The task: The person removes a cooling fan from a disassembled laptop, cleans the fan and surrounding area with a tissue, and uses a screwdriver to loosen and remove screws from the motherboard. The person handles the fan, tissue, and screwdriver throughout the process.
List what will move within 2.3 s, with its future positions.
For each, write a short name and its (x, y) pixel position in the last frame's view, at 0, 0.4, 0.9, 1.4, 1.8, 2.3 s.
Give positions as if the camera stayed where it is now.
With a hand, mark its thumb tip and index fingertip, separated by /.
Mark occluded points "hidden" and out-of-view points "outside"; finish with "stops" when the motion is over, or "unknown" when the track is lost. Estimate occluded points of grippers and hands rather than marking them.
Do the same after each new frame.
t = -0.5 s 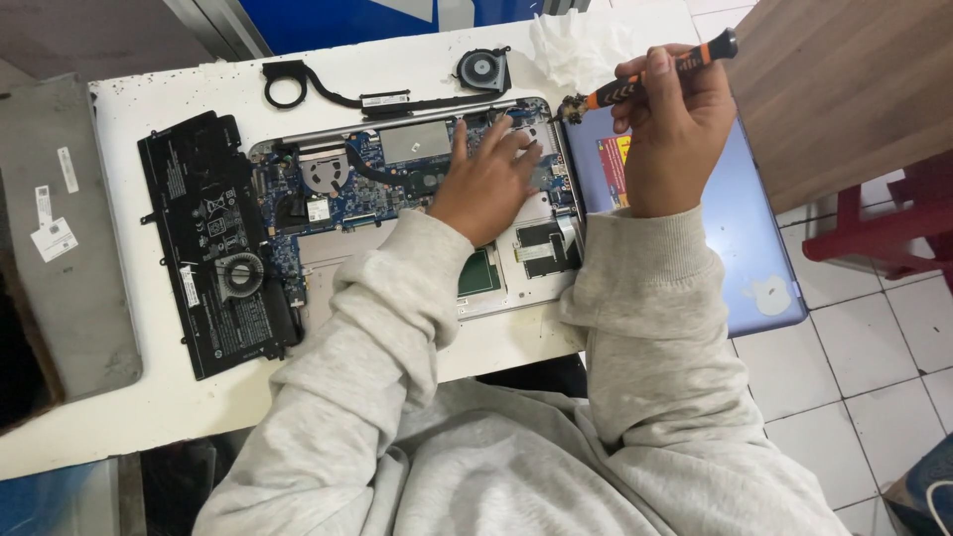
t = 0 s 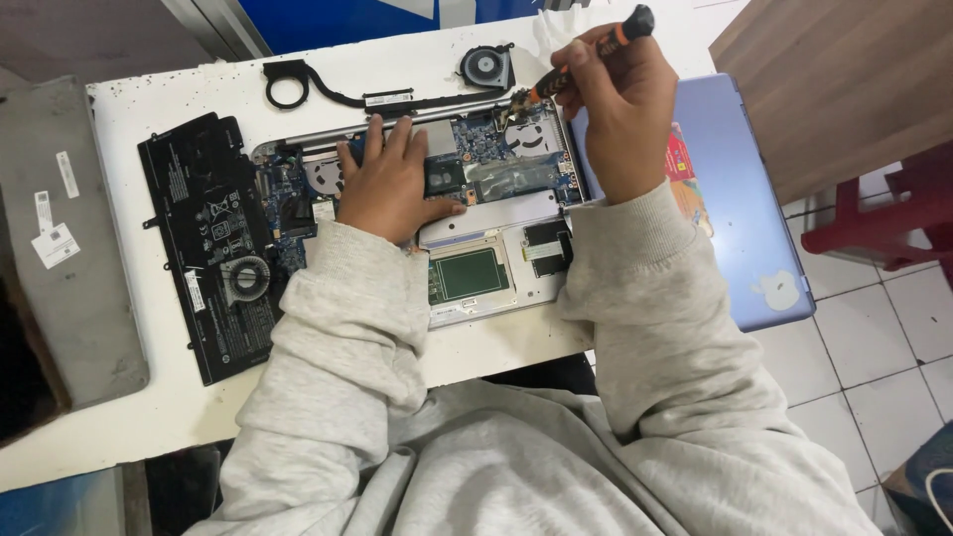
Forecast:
orange and black screwdriver: (578, 64) (554, 73) (529, 90) (371, 62) (315, 63) (311, 74)
left hand: (466, 209)/(423, 134) (462, 212)/(430, 133) (485, 162)/(469, 97) (399, 107)/(396, 96) (362, 103)/(363, 97) (356, 107)/(355, 96)
right hand: (577, 44)/(579, 52) (550, 64)/(551, 68) (510, 86)/(521, 89) (526, 208)/(526, 147) (536, 192)/(522, 147) (542, 202)/(525, 159)

